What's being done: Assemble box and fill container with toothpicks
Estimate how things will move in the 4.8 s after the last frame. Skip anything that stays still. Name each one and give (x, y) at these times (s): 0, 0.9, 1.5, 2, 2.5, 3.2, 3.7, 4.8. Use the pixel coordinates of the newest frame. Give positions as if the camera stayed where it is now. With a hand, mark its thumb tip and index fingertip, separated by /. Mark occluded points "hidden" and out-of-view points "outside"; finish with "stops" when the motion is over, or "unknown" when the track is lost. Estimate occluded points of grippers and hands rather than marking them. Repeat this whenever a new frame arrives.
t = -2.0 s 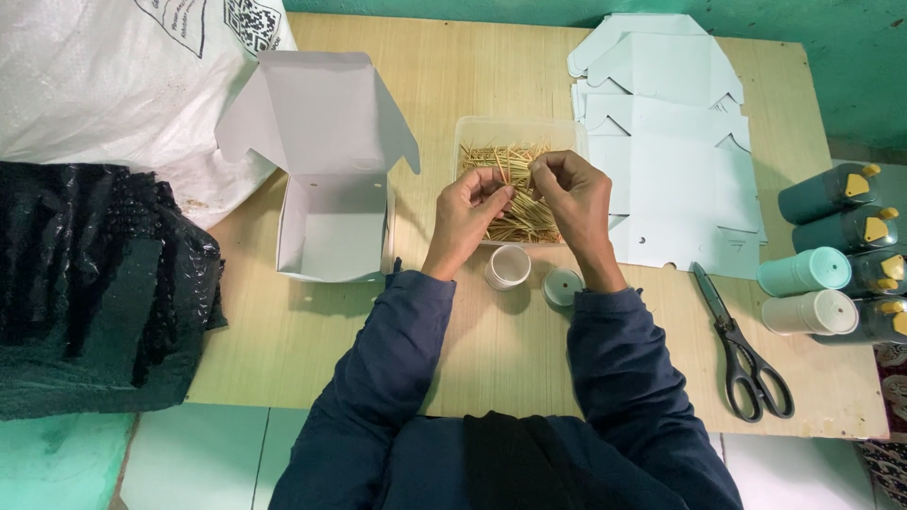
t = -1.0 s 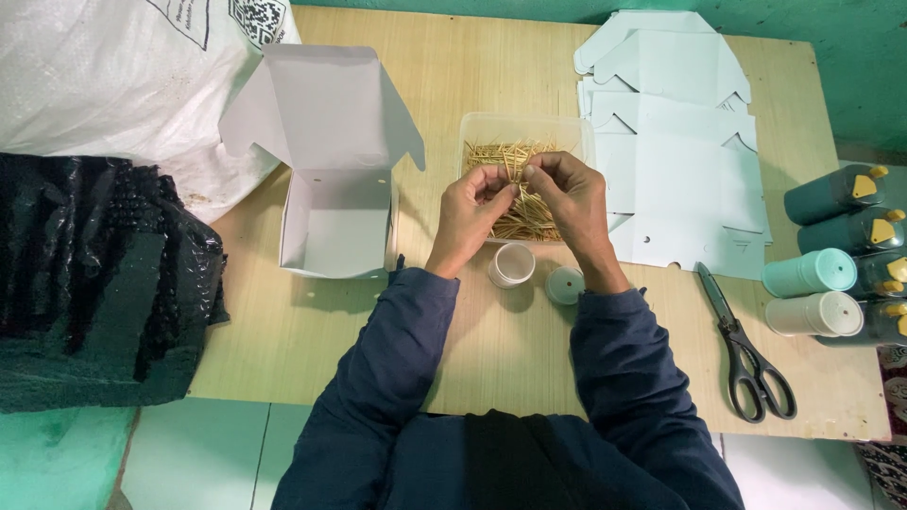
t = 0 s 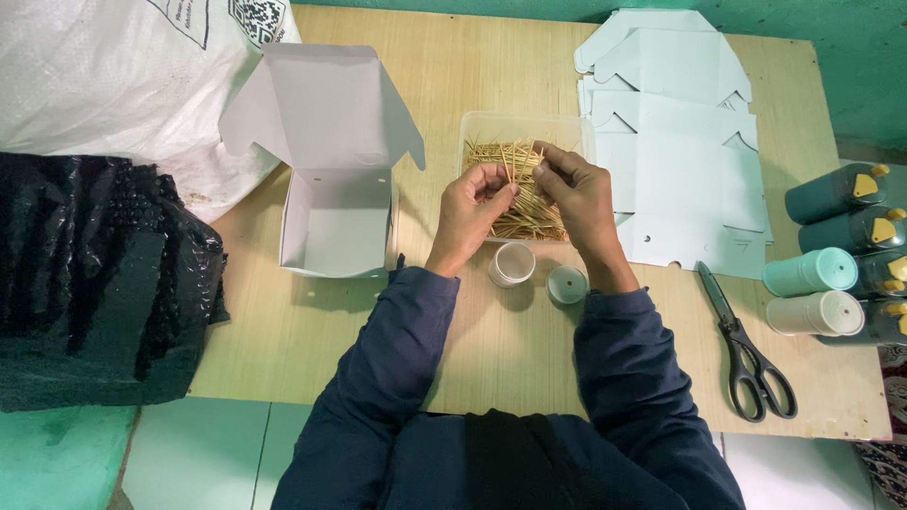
small bunch of wooden toothpicks: (512, 173) (523, 173) (530, 219) (534, 260) (529, 258) (522, 263) (522, 265) (525, 258)
left hand: (511, 188)/(511, 174) (519, 194)/(518, 175) (527, 240)/(529, 215) (532, 276)/(540, 280) (530, 260)/(533, 251) (523, 272)/(519, 253) (517, 277)/(520, 255) (537, 190)/(546, 179)
right hand: (535, 172)/(536, 149) (534, 166)/(535, 156) (533, 204)/(539, 217) (528, 253)/(530, 246) (531, 254)/(530, 242) (525, 263)/(530, 258) (526, 268)/(529, 263) (548, 189)/(555, 187)

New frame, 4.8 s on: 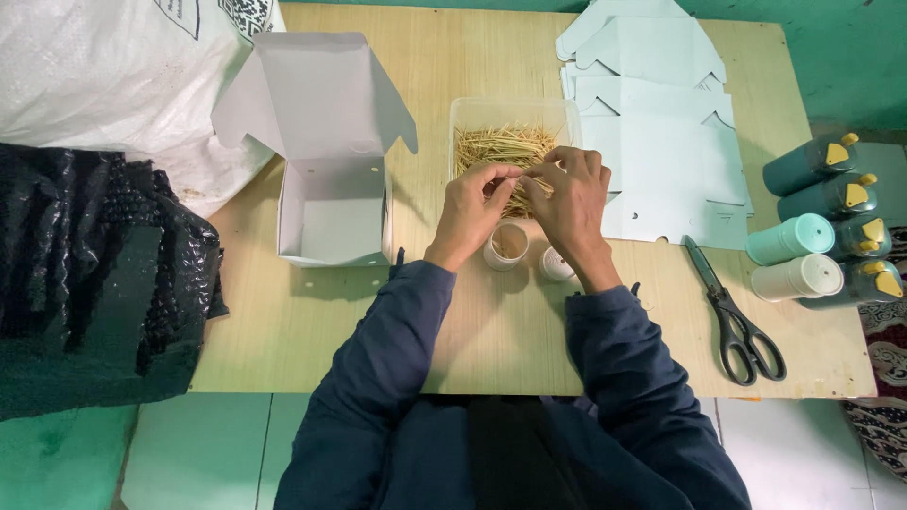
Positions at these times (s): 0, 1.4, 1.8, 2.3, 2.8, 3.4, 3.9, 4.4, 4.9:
small bunch of wooden toothpicks: hidden (491, 161) (495, 164) (510, 166) (507, 163) (500, 155) (500, 152) (502, 154) (508, 160)
left hand: (512, 182)/(520, 170) (495, 166)/(499, 157) (496, 171)/(500, 155) (502, 170)/(504, 158) (510, 175)/(509, 164) (502, 169)/(504, 162) (502, 167)/(504, 160) (504, 167)/(505, 162) (511, 171)/(510, 167)
right hand: (524, 181)/(531, 178) (518, 168)/(514, 161) (507, 173)/(508, 169) (523, 152)/(523, 152) (513, 165)/(515, 161) (512, 172)/(512, 166) (515, 167)/(514, 165) (528, 153)/(526, 151) (523, 154)/(525, 151)

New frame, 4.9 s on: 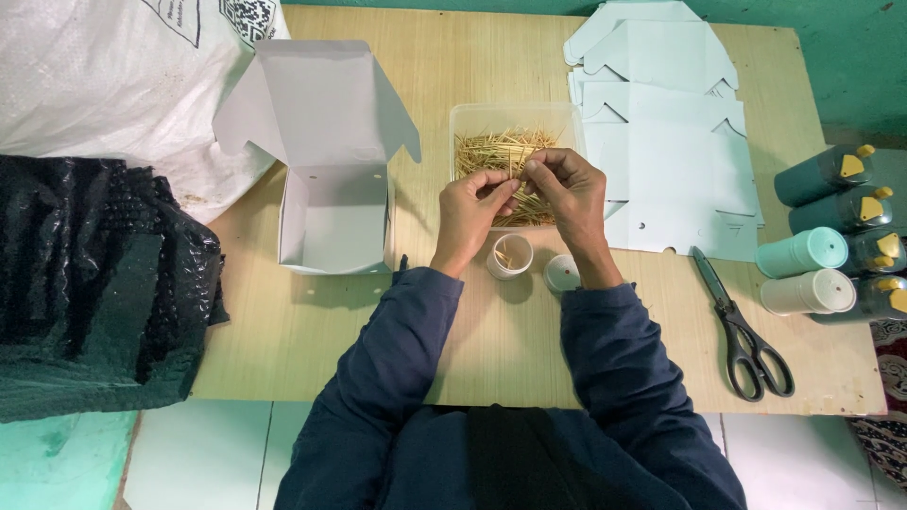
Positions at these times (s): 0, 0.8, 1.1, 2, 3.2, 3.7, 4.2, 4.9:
small bunch of wooden toothpicks: (513, 170) (511, 166) (509, 164) (516, 169) (528, 228) (518, 249) stops
left hand: (516, 182)/(515, 177) (510, 180)/(512, 174) (509, 180)/(511, 172) (512, 183)/(514, 177) (529, 246)/(538, 239) (514, 257)/(513, 258) (500, 259)/(505, 247) (500, 249)/(503, 243)
right hand: (529, 164)/(531, 161) (530, 180)/(531, 177) (528, 174)/(528, 169) (525, 166)/(533, 161) (519, 212)/(520, 196) (517, 240)/(520, 236) (514, 249)/(521, 248) (527, 243)/(530, 241)

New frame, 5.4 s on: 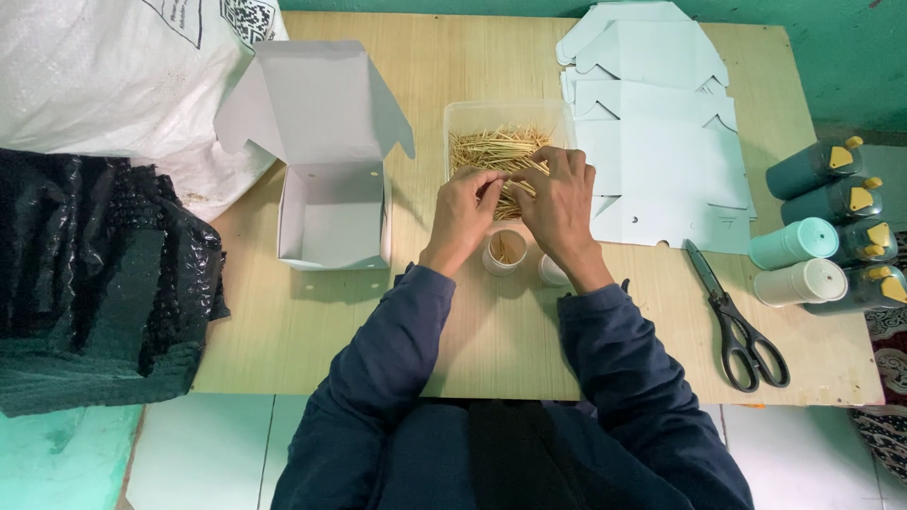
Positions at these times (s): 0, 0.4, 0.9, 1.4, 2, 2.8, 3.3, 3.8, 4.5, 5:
small bunch of wooden toothpicks: hidden hidden hidden (493, 163) (493, 157) (498, 156) (507, 162) (514, 169) (491, 150) (499, 154)
right hand: (513, 190)/(518, 184) (518, 184)/(520, 183) (526, 172)/(527, 172) (520, 177)/(523, 177) (526, 182)/(526, 177) (521, 183)/(522, 180) (531, 167)/(531, 167) (516, 170)/(520, 168) (508, 193)/(507, 185) (519, 176)/(519, 170)

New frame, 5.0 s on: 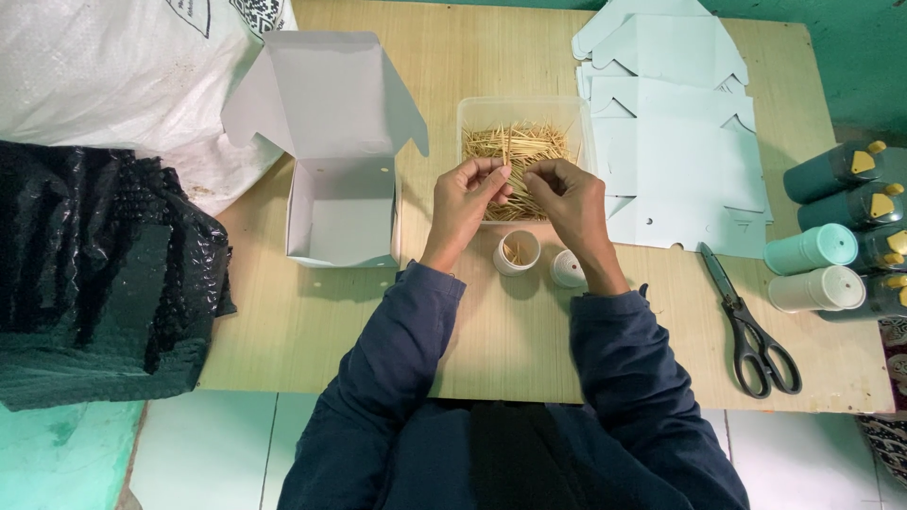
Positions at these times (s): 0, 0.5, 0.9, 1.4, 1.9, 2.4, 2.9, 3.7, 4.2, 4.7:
small bunch of wooden toothpicks: (506, 156) (521, 174) (523, 175) (501, 153) (499, 151) (503, 153) (526, 167) (528, 170) (529, 172) (532, 198)
left hand: (509, 170)/(507, 165) (517, 182)/(518, 175) (520, 184)/(520, 177) (497, 165)/(504, 166) (496, 164)/(502, 165) (500, 165)/(505, 167) (518, 176)/(518, 173) (522, 179)/(518, 178) (517, 177)/(515, 175) (519, 210)/(516, 208)
right hand: (526, 179)/(526, 172) (540, 168)/(544, 162) (540, 166)/(547, 161) (524, 185)/(523, 176) (517, 197)/(516, 190) (524, 185)/(522, 177) (539, 173)/(545, 166) (541, 170)/(548, 165) (541, 168)/(547, 160) (547, 183)/(547, 161)

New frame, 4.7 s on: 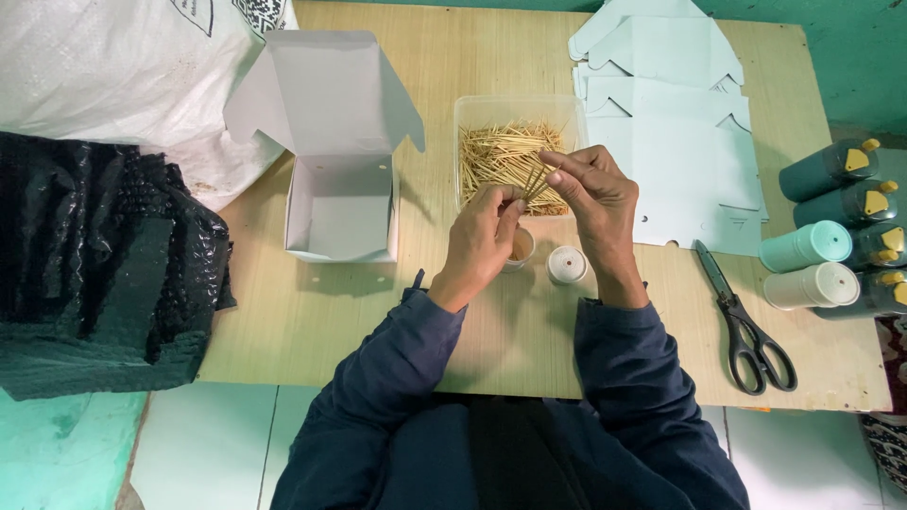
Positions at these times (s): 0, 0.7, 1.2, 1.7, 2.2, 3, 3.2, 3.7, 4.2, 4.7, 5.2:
small bunch of wooden toothpicks: (533, 188) (535, 245) (525, 251) (522, 252) (520, 249) stops
left hand: (520, 200)/(517, 199) (527, 253)/(523, 250) (527, 249)/(529, 248) (525, 243)/(529, 247) (519, 245)/(521, 240) (511, 247)/(512, 241) (508, 245)/(510, 241) (509, 246)/(510, 240) (509, 216)/(510, 211) (502, 131)/(506, 126) (505, 136)/(511, 133)
right hand: (547, 172)/(547, 151) (531, 231)/(531, 221) (521, 242)/(522, 238) (517, 242)/(514, 236) (524, 238)/(526, 227) (522, 242)/(528, 238) (521, 246)/(526, 243) (531, 241)/(528, 231) (551, 210)/(547, 206) (544, 146)/(543, 141) (514, 167)/(515, 159)

